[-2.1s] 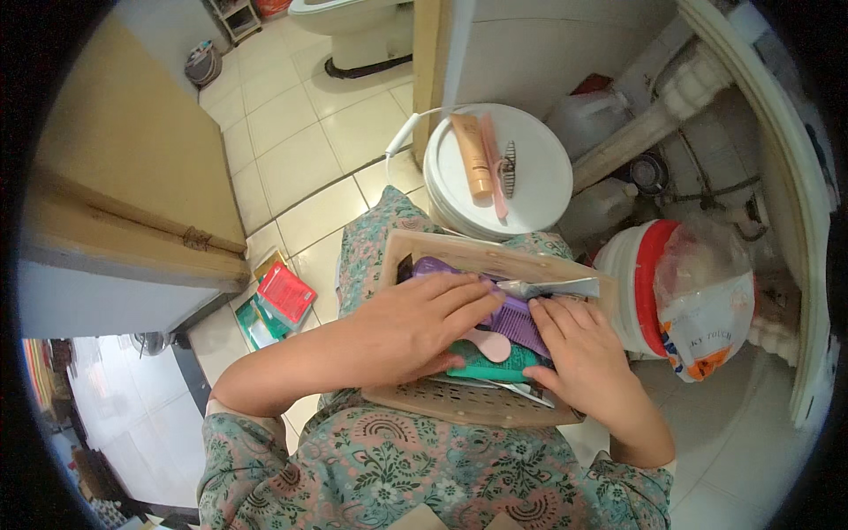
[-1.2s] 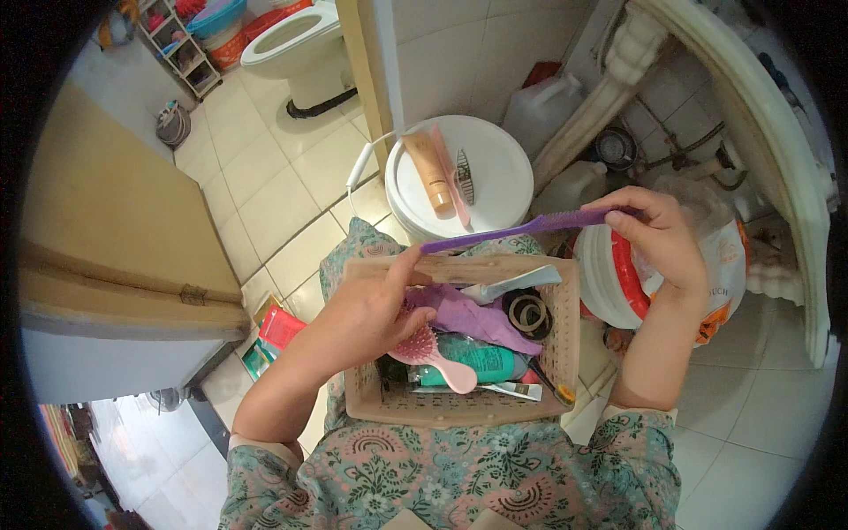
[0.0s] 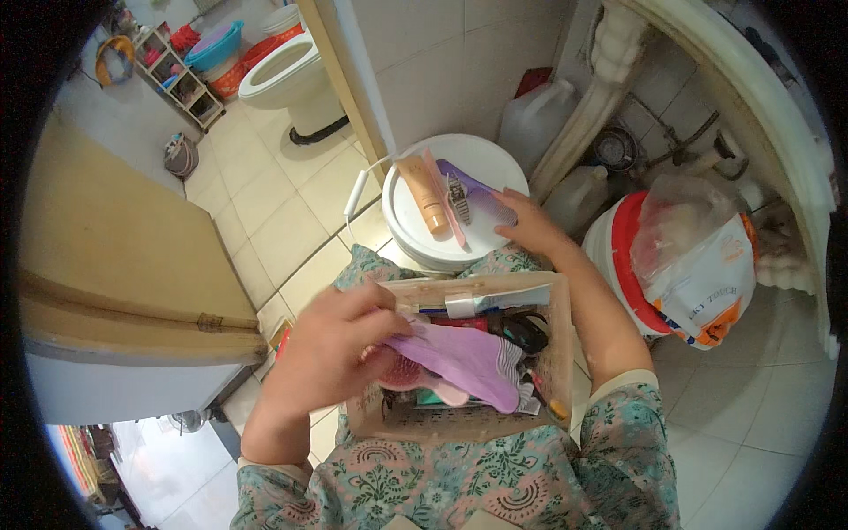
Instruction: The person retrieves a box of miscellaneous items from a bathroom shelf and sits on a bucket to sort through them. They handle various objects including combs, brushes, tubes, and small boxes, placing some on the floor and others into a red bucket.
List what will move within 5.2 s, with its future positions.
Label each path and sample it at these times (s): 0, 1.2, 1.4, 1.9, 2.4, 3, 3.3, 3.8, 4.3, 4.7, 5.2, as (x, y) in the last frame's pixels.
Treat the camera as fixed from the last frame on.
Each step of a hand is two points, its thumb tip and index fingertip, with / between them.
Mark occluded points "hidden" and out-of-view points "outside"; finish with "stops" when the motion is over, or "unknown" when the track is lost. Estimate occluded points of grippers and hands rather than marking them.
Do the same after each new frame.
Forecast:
purple cloth with striped cuff: (457, 360) (415, 234) (416, 235) (647, 110) (771, 71) stops
pink hairbrush: (413, 379) (413, 379) (413, 379) (413, 379) (413, 379) (413, 379) (413, 379) (459, 381) (383, 285) (350, 305) (356, 217)
teal face wash tube: (431, 396) (431, 396) (431, 396) (431, 396) (431, 396) (431, 396) (431, 396) (478, 388) (426, 331) (483, 265) (490, 164)
small clear packet with black clips: hidden hidden hidden hidden hidden hidden hidden hidden hidden (396, 321) (384, 192)
left hand: (389, 350)/(401, 329) (334, 253)/(335, 233) (338, 250)/(337, 229) (402, 253)/(404, 208) (424, 261)/(431, 215) (387, 261)/(400, 234) (395, 315)/(405, 300) (425, 392)/(454, 361) (392, 343)/(405, 309) (371, 300)/(388, 271) (357, 189)/(371, 187)
right hand: (501, 220)/(498, 191) (508, 219)/(508, 197) (493, 235)/(494, 192) (730, 109)/(715, 87) unknown

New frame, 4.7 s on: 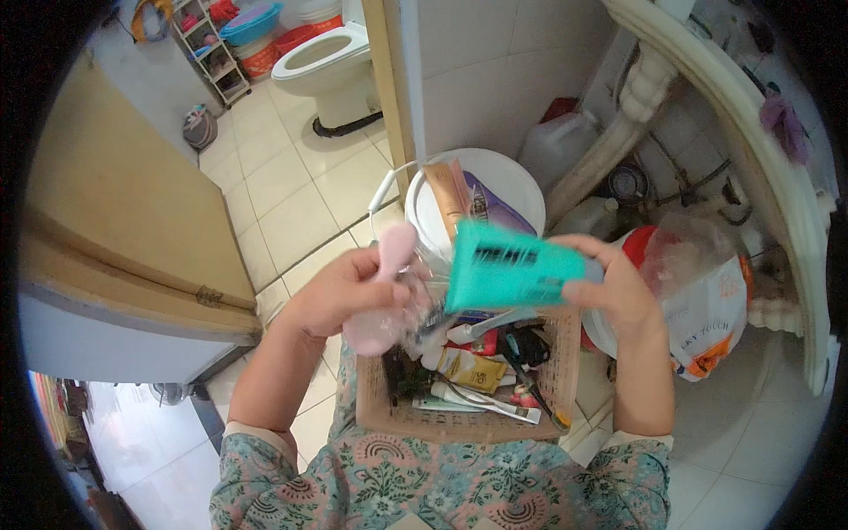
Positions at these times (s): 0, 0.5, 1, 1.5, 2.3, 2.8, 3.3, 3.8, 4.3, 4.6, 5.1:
pink hairbrush: (382, 291) (386, 211) (424, 212) (413, 225) (436, 224) stops
teal face wash tube: (517, 269) (514, 181) (476, 183) (484, 188) stops
small clear packet with black clips: (424, 313) (416, 191) (456, 203) (510, 195) (491, 185) (488, 182) (490, 178) (482, 191) (486, 203) (480, 212) (480, 193)
left hand: (405, 289)/(421, 264) (391, 184)/(403, 185) (437, 190)/(444, 190) (414, 203)/(419, 207) (472, 202)/(476, 187) (469, 183)/(472, 186) (474, 188)/(476, 174) (465, 191)/(469, 179) (472, 198)/(471, 193) (479, 197)/(478, 191) (473, 189)/(470, 183)
right hand: (564, 288)/(550, 247) (522, 198)/(533, 186) (485, 197)/(483, 181) (526, 202)/(517, 199) (513, 192)/(504, 190) (509, 195)/(500, 189) (509, 194)/(514, 187) (505, 192)/(494, 188) (501, 196)/(498, 188) (500, 195)/(503, 178) (502, 194)/(496, 188)

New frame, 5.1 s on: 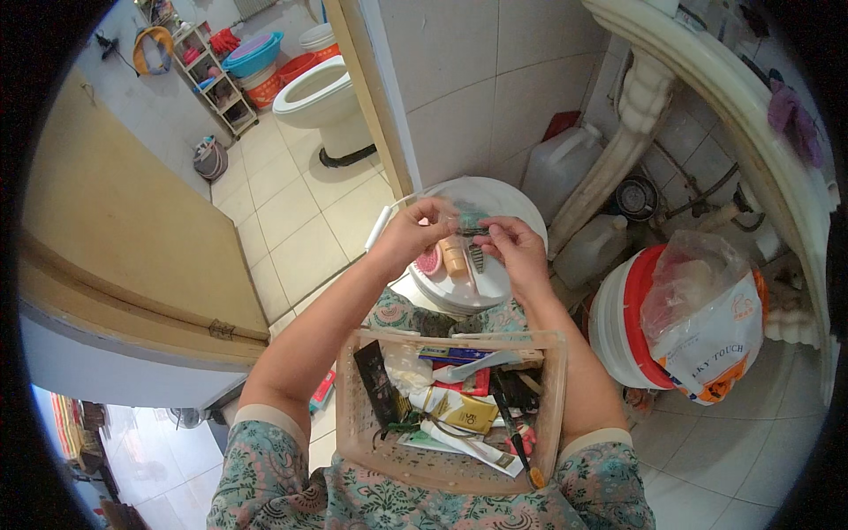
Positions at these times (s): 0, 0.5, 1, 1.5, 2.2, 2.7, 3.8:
small clear packet with black clips: (466, 228) (470, 220) (464, 237) (443, 238) (433, 238) (424, 241) (344, 236)
left hand: (456, 226)/(455, 218) (453, 223)/(446, 217) (452, 237)/(455, 228) (427, 238)/(431, 235) (423, 243)/(425, 242) (413, 245)/(414, 243) (309, 258)/(314, 251)
right hand: (490, 228)/(484, 221) (485, 232)/(489, 228) (483, 234)/(480, 219) (462, 239)/(455, 237) (462, 243)/(455, 241) (454, 246)/(446, 245) (555, 412)/(561, 340)

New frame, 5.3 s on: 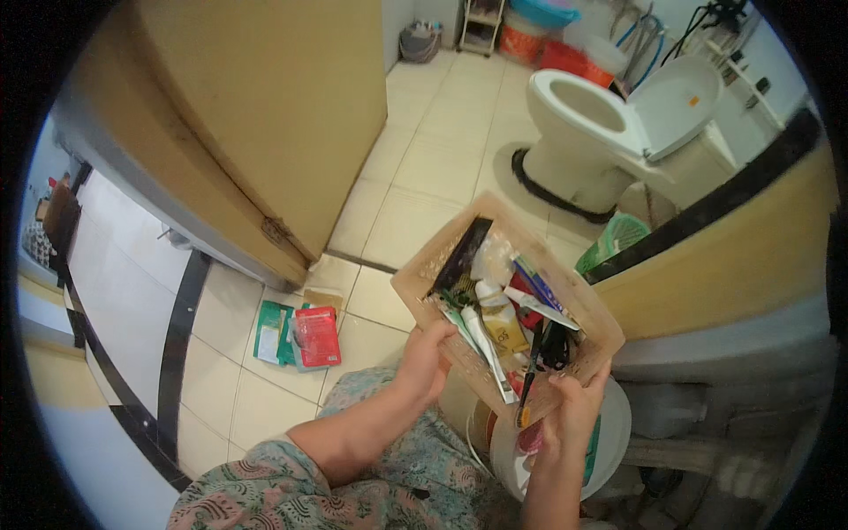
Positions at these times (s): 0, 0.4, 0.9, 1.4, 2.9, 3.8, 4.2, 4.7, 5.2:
beige plastic basket: (506, 309) (486, 317) (453, 399) (475, 487) outside outside outside outside outside
left hand: (445, 327)/(450, 312) (449, 351)/(425, 324) (418, 449)/(388, 426) outside/(431, 529) outside outside outside unknown
right hand: (555, 381)/(597, 337) (555, 359)/(582, 320) (549, 411)/(564, 354) (578, 509)/(591, 446) outside unknown

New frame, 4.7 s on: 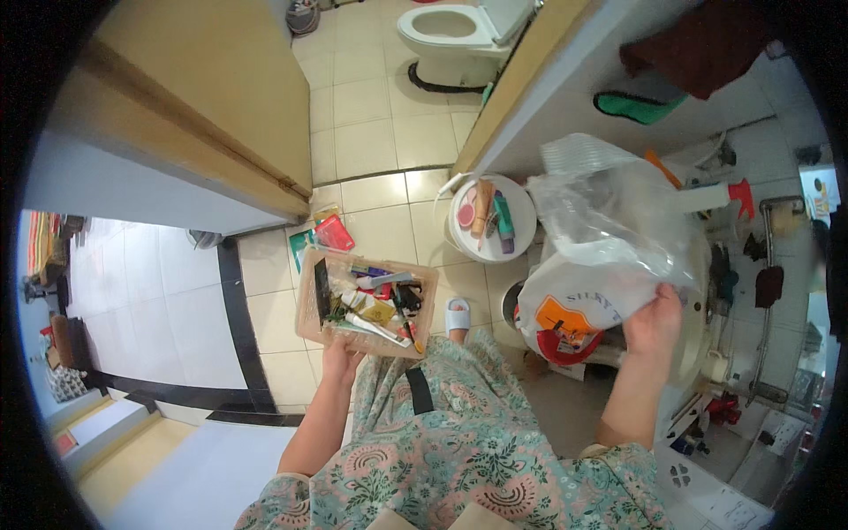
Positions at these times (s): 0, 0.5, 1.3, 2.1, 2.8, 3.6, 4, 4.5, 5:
beige plastic basket: (367, 302) (361, 312) (349, 343) (359, 318) (395, 308) (344, 324) (306, 342) (310, 362) (312, 372)
large white and orange plastic bag: (603, 252) (577, 188) (393, 123) (351, 175) stops
white bucket with red lid: (563, 339) (563, 339) (563, 339) (586, 309) (576, 314) (532, 305) (478, 299) (391, 270) (347, 283)
left hand: (349, 335)/(342, 323) (347, 347)/(346, 340) (348, 376)/(346, 368) (345, 351)/(334, 340) (378, 333)/(367, 326) (328, 352)/(322, 342) (297, 371)/(294, 363) (311, 389)/(306, 383) (317, 398)/(315, 396)
right hand: (663, 273)/(650, 255) (700, 226)/(681, 200) (437, 95)/(432, 88) (537, 302)/(547, 298) (558, 302)/(556, 296) (491, 304)/(491, 305) (437, 303)/(438, 303) (358, 302)/(358, 298) (354, 280)/(329, 270)

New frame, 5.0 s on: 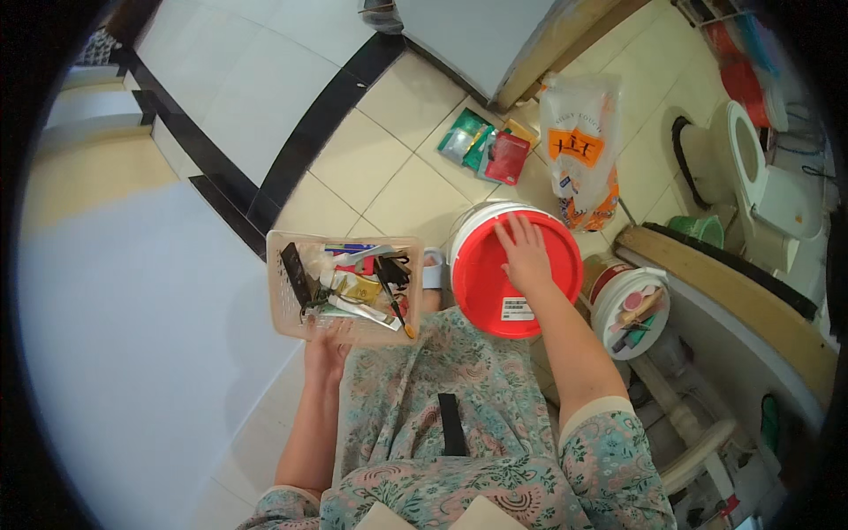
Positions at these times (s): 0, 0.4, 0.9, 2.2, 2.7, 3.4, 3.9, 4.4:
beige plastic basket: (346, 289) (448, 270) (454, 264) (473, 274) (479, 271) (479, 271) (466, 284) (472, 266)
white bucket with red lid: (515, 269) (511, 257) (503, 252) (503, 266) (505, 273) (505, 273) (505, 273) hidden
left hand: (328, 328)/(317, 313) (415, 309)/(416, 299) (434, 302)/(435, 295) (450, 316)/(452, 311) (377, 383)/(359, 375) (448, 460)/(457, 457) (406, 285)/(384, 255) (398, 295)/(396, 246)
right hand: (508, 261)/(500, 224) (549, 281)/(560, 259) (535, 291)/(551, 260) (538, 308)/(555, 283) (504, 394)/(515, 397) (450, 443)/(449, 433) (532, 294)/(550, 258) (548, 287)/(549, 249)

